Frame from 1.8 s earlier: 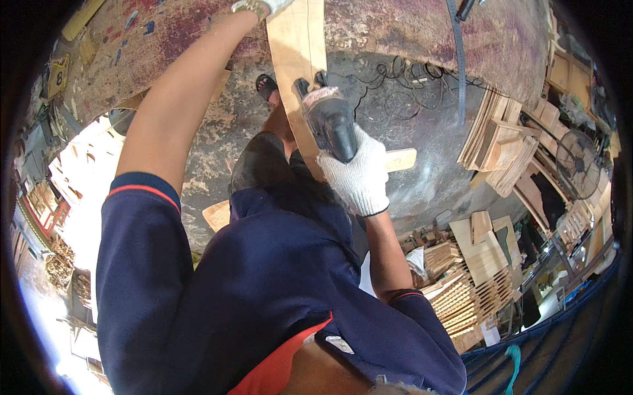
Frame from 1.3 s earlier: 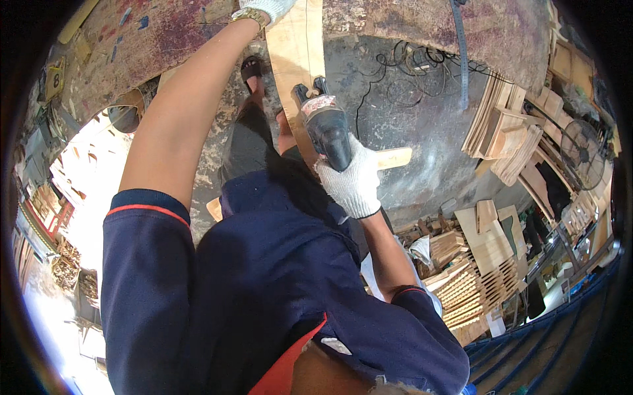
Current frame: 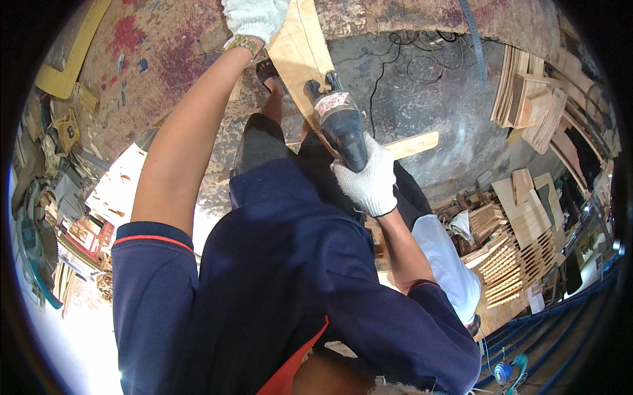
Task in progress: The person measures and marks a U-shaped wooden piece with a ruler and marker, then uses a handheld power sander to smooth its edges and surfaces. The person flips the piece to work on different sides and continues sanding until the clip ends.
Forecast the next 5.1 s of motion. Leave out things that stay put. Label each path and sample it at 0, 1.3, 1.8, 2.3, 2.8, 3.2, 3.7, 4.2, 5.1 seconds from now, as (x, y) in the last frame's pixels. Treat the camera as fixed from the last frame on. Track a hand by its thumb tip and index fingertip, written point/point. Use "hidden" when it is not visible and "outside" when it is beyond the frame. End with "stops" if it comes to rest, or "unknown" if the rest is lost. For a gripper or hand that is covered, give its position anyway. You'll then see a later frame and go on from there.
black and blue power jigsaw: (340, 123) (337, 112) (335, 106) (332, 102) (330, 99) (330, 123) (329, 120) (327, 114) (326, 105)
U-shaped plywood piece with slot: (305, 81) (302, 83) (301, 81) (297, 81) (298, 79) (297, 97) (298, 96) (296, 91) (295, 89)
left hand: outside outside outside outside outside (295, 7)/outside (295, 10)/outside (295, 13)/outside (298, 16)/outside
right hand: (337, 161)/(348, 141) (332, 150)/(345, 128) (330, 146)/(346, 126) (327, 142)/(341, 120) (325, 137)/(337, 112) (324, 158)/(338, 131) (321, 158)/(338, 131) (317, 150)/(334, 130) (318, 148)/(335, 118)

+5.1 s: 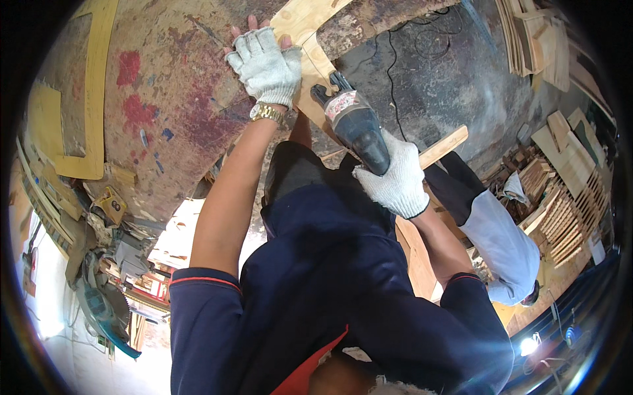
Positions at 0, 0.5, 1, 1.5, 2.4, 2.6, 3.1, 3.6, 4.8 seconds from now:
black and blue power jigsaw: (354, 125) (352, 122) (359, 140) (356, 138) (353, 130) (353, 128) (349, 124) (352, 134) (346, 129)
U-shaped plywood piece with slot: (320, 114) (314, 107) (323, 122) (322, 120) (316, 116) (316, 115) (313, 113) (317, 120) (376, 135)
left hand: (294, 43)/(266, 22) (290, 28)/(264, 9) (306, 36)/(295, 22) (304, 39)/(295, 19) (304, 37)/(293, 16) (303, 37)/(293, 16) (309, 37)/(297, 7) (314, 47)/(301, 18) (330, 27)/(324, 1)
right hand: (359, 169)/(367, 135) (357, 165)/(364, 132) (361, 183)/(371, 157) (356, 183)/(369, 155) (353, 174)/(364, 146) (355, 174)/(367, 146) (349, 170)/(365, 144) (354, 179)/(365, 150) (345, 173)/(358, 146)

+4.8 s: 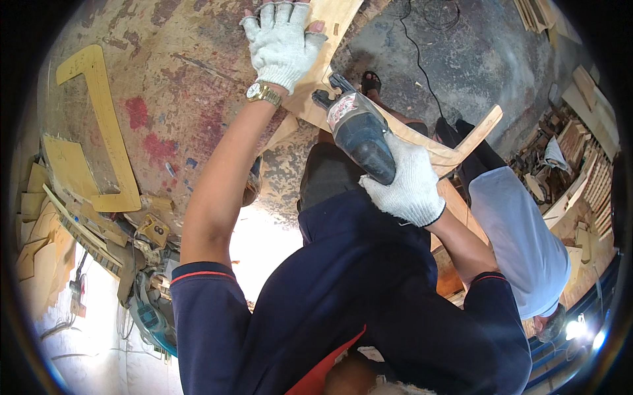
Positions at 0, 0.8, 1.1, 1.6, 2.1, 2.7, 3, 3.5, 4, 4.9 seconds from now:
black and blue power jigsaw: (358, 130) (357, 135) (356, 134) (353, 131) (351, 128) (350, 128) (353, 133) (372, 155) (428, 124) (464, 69)
U-shaped plywood piece with slot: (394, 128) (393, 132) (393, 132) (392, 130) (390, 128) (389, 127) (392, 133) (406, 142) (370, 134) (381, 131)
left hand: (317, 26)/(302, 0) (322, 33)/(310, 8) (320, 33)/(310, 9) (318, 35)/(309, 11) (318, 34)/(309, 9) (313, 37)/(308, 14) (318, 33)/(309, 7) (317, 31)/(310, 5) (320, 26)/(311, 7) (309, 23)/(301, 9)
right hand: (364, 177)/(374, 145) (365, 181)/(374, 148) (362, 180)/(372, 145) (359, 179)/(371, 149) (355, 177)/(367, 144) (355, 171)/(368, 138) (361, 179)/(372, 148) (383, 211)/(396, 173) (463, 169)/(457, 134) (505, 70)/(482, 52)

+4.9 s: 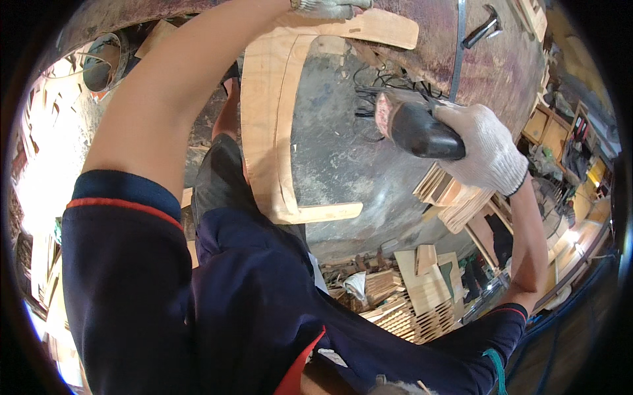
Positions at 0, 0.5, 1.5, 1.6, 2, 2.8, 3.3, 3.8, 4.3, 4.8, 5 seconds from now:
black and blue power jigsaw: (413, 125) (374, 44) (371, 42) (370, 42) (369, 41) (365, 40) (361, 40) (356, 40) (353, 40) (349, 38) (348, 38)
right hand: (442, 151)/(441, 126) (411, 64)/(399, 36) (415, 69)/(402, 39) (414, 68)/(401, 38) (412, 66)/(400, 39) (407, 67)/(397, 41) (402, 66)/(387, 35) (399, 66)/(387, 39) (395, 66)/(385, 39) (391, 66)/(379, 37) (390, 65)/(380, 40)

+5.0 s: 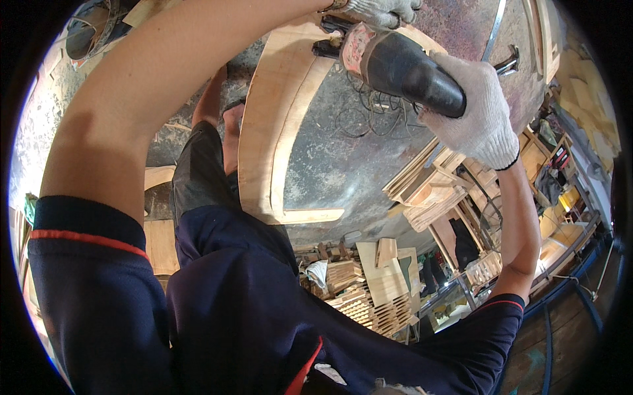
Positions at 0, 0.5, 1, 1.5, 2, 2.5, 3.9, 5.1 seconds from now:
black and blue power jigsaw: (392, 63) (388, 90) (409, 273) (354, 309) (421, 254) (481, 158) hidden hidden
U-shaped plywood piece with slot: (269, 118) (262, 119) (263, 111) hidden (435, 24) (180, 306) stops
left hand: (392, 24)/(394, 22) (391, 32)/(397, 21) (374, 24)/outside unknown
right hand: (427, 107)/(426, 78) (420, 133)/(418, 97) (388, 283)/(399, 267) (359, 300)/(358, 299) (423, 250)/(417, 250) (492, 170)/(489, 164) (234, 74)/(244, 69) (142, 156)/(147, 151)

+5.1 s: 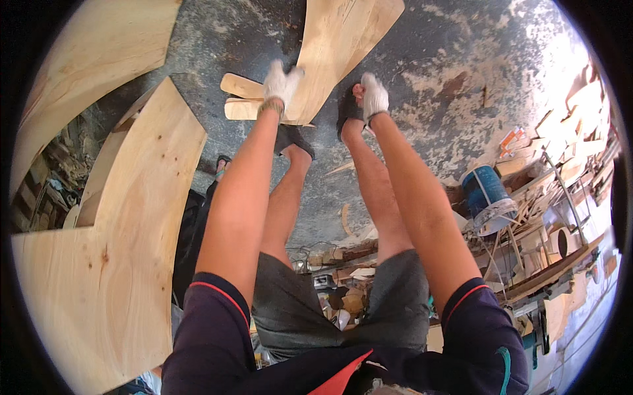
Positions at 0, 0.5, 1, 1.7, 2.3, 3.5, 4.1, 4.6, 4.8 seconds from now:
U-shaped plywood piece: (318, 59) (336, 68) (375, 134) outside (398, 393) (428, 341) (386, 334) (388, 339) (389, 339)
pair of U-shaped plywood pieces: (364, 35) (379, 31) (482, 113) (399, 394) (397, 381) (361, 344) stops
left hand: (302, 68)/(281, 65) (343, 64)/(315, 57) (353, 185)/(306, 127) outside/(422, 378) outside/(411, 378) (424, 341)/(439, 341) (394, 334)/(401, 334) stops
right hand: (363, 74)/(360, 84) (357, 49)/(348, 57) (389, 133)/(356, 113) (406, 391)/(423, 379) outside/(407, 379) (349, 352)/(349, 352) (348, 328)/(352, 325) (356, 328)/(356, 322) (363, 330)/(362, 327)

